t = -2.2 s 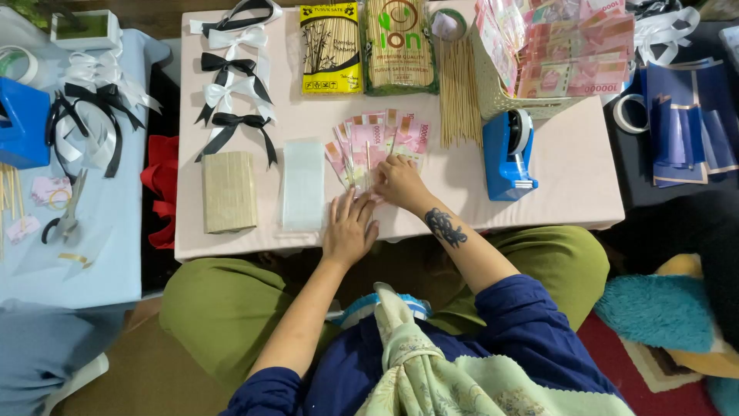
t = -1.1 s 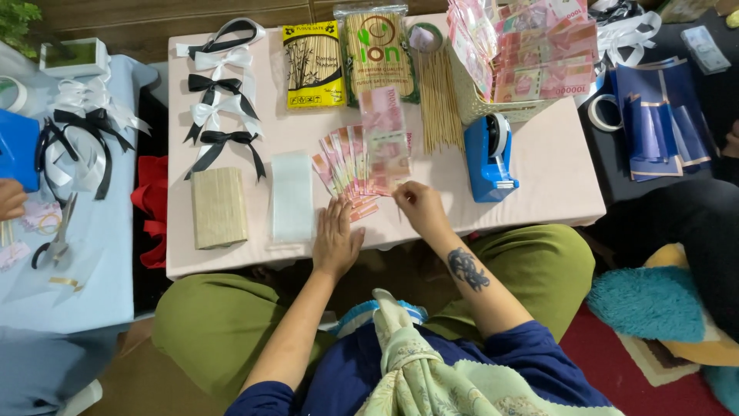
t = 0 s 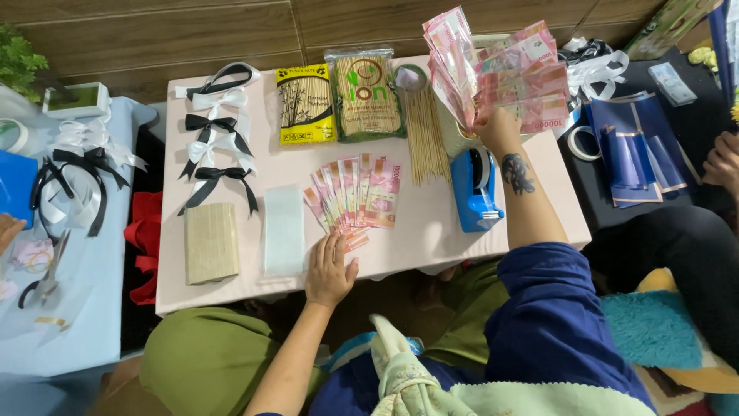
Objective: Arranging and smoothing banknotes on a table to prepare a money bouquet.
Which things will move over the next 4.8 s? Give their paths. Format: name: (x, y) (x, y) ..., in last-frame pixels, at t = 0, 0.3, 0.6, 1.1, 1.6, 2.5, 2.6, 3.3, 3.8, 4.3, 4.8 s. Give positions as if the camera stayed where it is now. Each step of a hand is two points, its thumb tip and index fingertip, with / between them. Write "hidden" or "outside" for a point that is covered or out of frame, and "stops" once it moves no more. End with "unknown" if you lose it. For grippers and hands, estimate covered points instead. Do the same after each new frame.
clear plastic sleeve: (283, 230) (283, 230) (283, 230) (283, 230) (283, 230) (283, 230) (283, 230) (283, 230) (287, 229) (342, 194) (346, 191)
left hand: (357, 258)/(345, 235) (355, 271)/(351, 247) (159, 264)/(150, 254) (156, 309)/(159, 320) (148, 315)/(139, 322) (235, 238)/(225, 226) (250, 229)/(246, 223) (272, 238)/(259, 233) (267, 235)/(266, 235) (320, 202)/(315, 188) (320, 203)/(295, 173)
right hand: (472, 127)/(473, 127) (566, 137)/(566, 143) (585, 215)/(581, 238) (567, 239)/(564, 249) (584, 242)/(579, 255) (566, 202)/(573, 210) (563, 191)/(565, 198) (416, 176)/(418, 179) (408, 188)/(411, 188) (369, 199)/(370, 189) (376, 200)/(373, 189)

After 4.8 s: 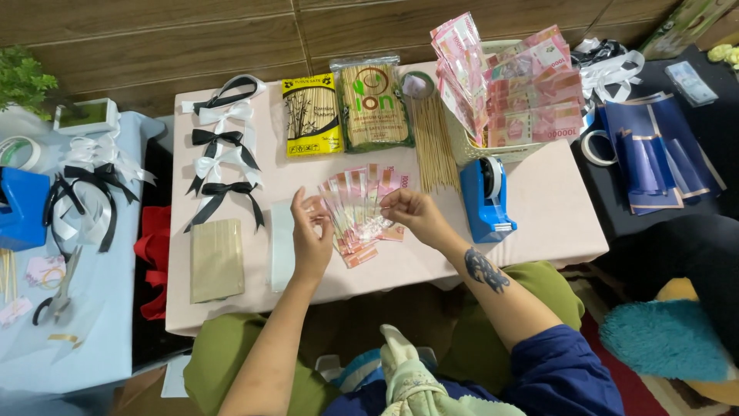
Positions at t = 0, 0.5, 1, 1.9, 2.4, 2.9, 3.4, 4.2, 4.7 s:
clear plastic sleeve: (352, 211) (355, 214) (369, 212) (364, 218) (348, 209) (318, 215) (303, 214) stops
pink 100000 rupiah banknote: (395, 191) (395, 191) (395, 191) (395, 191) (395, 191) (395, 191) (390, 208) (391, 213) (400, 193)
left hand: (326, 219)/(300, 189) (336, 213)/(335, 213) (352, 226)/(351, 225) (334, 241)/(335, 233) (313, 207)/(328, 193) (321, 210)/(328, 201) (314, 207)/(321, 198) (306, 204)/(311, 195) (313, 206)/(310, 197)
right hand: (384, 215)/(380, 204) (380, 212)/(376, 200) (390, 198)/(390, 194) (398, 206)/(397, 199) (381, 210)/(380, 208) (387, 205)/(401, 208) (390, 225)/(412, 205) (407, 217)/(414, 214) (429, 195)/(423, 189)

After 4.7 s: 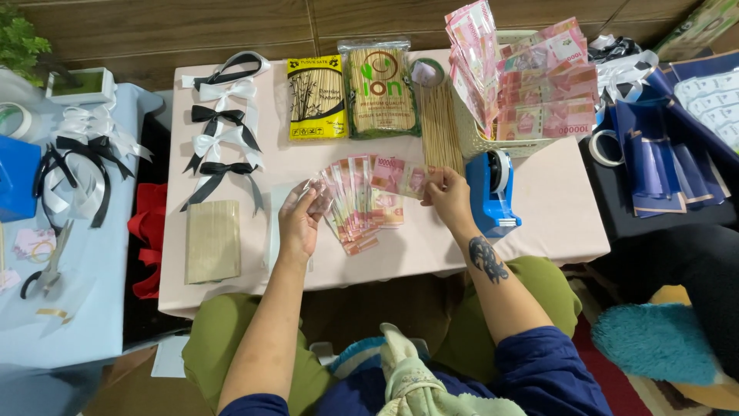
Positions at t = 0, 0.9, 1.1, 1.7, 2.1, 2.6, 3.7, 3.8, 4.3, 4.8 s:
clear plastic sleeve: (300, 196) (295, 197) (294, 198) (295, 198) (333, 207) (345, 209) (346, 211) (345, 211) (303, 201) (297, 199)
pink 100000 rupiah banknote: (404, 179) (389, 192) (374, 188) (385, 193) (384, 197) (380, 193) (380, 193) (380, 193) (385, 200) (383, 200)
left hand: (313, 190)/(310, 181) (314, 189)/(309, 184) (311, 188)/(305, 185) (311, 189)/(306, 186) (332, 198)/(326, 193) (325, 194)/(328, 188) (340, 201)/(342, 194) (336, 200)/(337, 193) (310, 190)/(313, 185) (307, 190)/(309, 183)
right hand: (431, 186)/(426, 178) (415, 194)/(410, 185) (403, 201)/(404, 193) (411, 198)/(413, 187) (397, 192)/(412, 178) (379, 209)/(381, 205) (381, 202)/(384, 201) (381, 201)/(384, 200) (417, 217)/(425, 191) (415, 207)/(418, 195)

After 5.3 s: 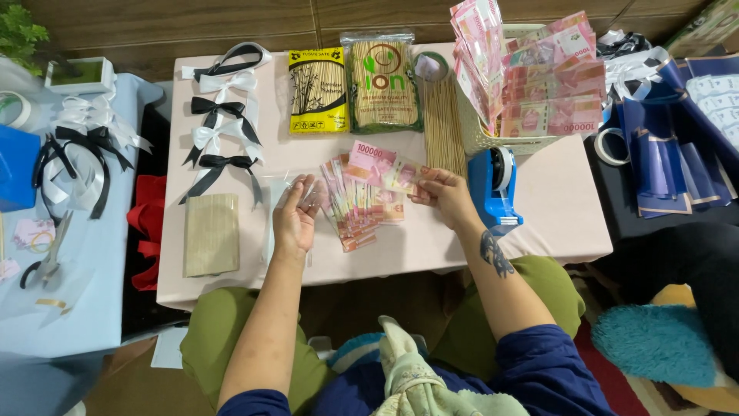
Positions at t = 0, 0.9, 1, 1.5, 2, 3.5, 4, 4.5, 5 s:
clear plastic sleeve: (291, 191) (294, 190) (294, 190) (301, 192) (320, 194) (339, 192) (343, 196) stops
pink 100000 rupiah banknote: (387, 170) (372, 191) (372, 192) (370, 193) (363, 197) (357, 196) (352, 197) stops
left hand: (299, 184)/(302, 177) (299, 183)/(300, 175) (298, 183)/(300, 176) (319, 188)/(305, 175) (336, 196)/(315, 180) (336, 193)/(328, 190) (342, 197)/(332, 193) (338, 196)/(330, 194) (350, 202)/(341, 203)
right hand: (422, 183)/(420, 181) (405, 199)/(401, 192) (404, 199)/(401, 193) (405, 197)/(401, 190) (393, 202)/(392, 199) (393, 200)/(393, 196) (388, 203)/(388, 200) stops

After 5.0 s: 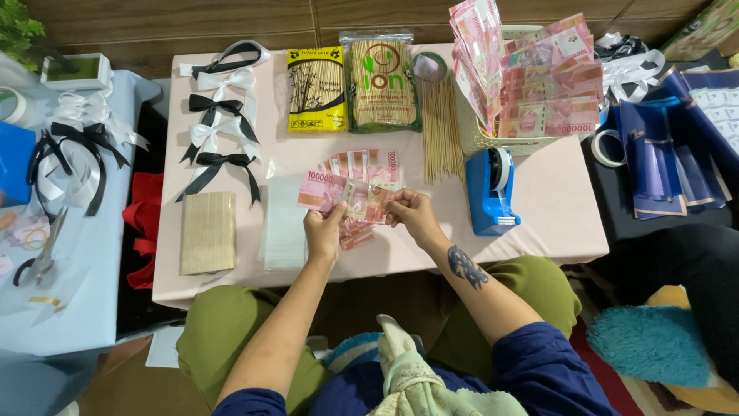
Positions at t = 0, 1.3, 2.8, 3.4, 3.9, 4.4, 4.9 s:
clear plastic sleeve: (341, 196) (337, 194) (339, 196) (340, 192) (350, 195) (356, 195) (363, 180)
pink 100000 rupiah banknote: (346, 198) (338, 196) (339, 197) (336, 192) (347, 195) (352, 195) (357, 183)
left hand: (348, 202)/(339, 202) (353, 201)/(344, 200) (355, 205)/(348, 200) (348, 199)/(344, 198) (336, 193)/(333, 196) (325, 192)/(322, 192) (332, 200)/(330, 192)
right hand: (385, 204)/(385, 202) (379, 205)/(379, 202) (384, 203)/(383, 205) (389, 193)/(392, 193) (387, 197)/(391, 192) (388, 197)/(391, 184) (428, 162)/(415, 158)

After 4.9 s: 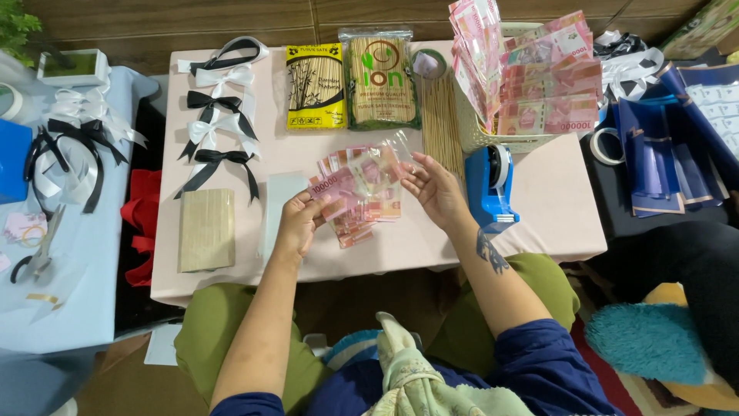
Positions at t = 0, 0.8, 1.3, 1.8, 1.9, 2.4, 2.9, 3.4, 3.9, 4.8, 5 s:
clear plastic sleeve: (361, 177) (375, 211) (376, 222) (375, 208) (375, 208) (376, 205) (374, 201) (372, 204) (377, 224) (358, 184) (359, 180)
pink 100000 rupiah banknote: (356, 180) (375, 213) (376, 225) (375, 211) (375, 211) (376, 207) (374, 205) (372, 206) (377, 227) (358, 184) (359, 180)
left hand: (331, 197)/(329, 190) (355, 205)/(344, 186) (364, 192)/(366, 187) (354, 185)/(345, 184) (356, 186)/(351, 187) (352, 196)/(347, 185) (356, 191)/(362, 184) (355, 197)/(354, 193) (361, 198)/(365, 191) (353, 221)/(362, 217) (361, 212)/(367, 198)
right hand: (427, 159)/(414, 155) (391, 192)/(390, 189) (378, 194)/(377, 184) (386, 184)/(396, 178) (383, 186)/(384, 178) (388, 185)/(386, 175) (387, 185)/(385, 176) (388, 188)/(387, 185) (383, 197)/(380, 195) (384, 203)/(378, 201) (424, 177)/(421, 177)

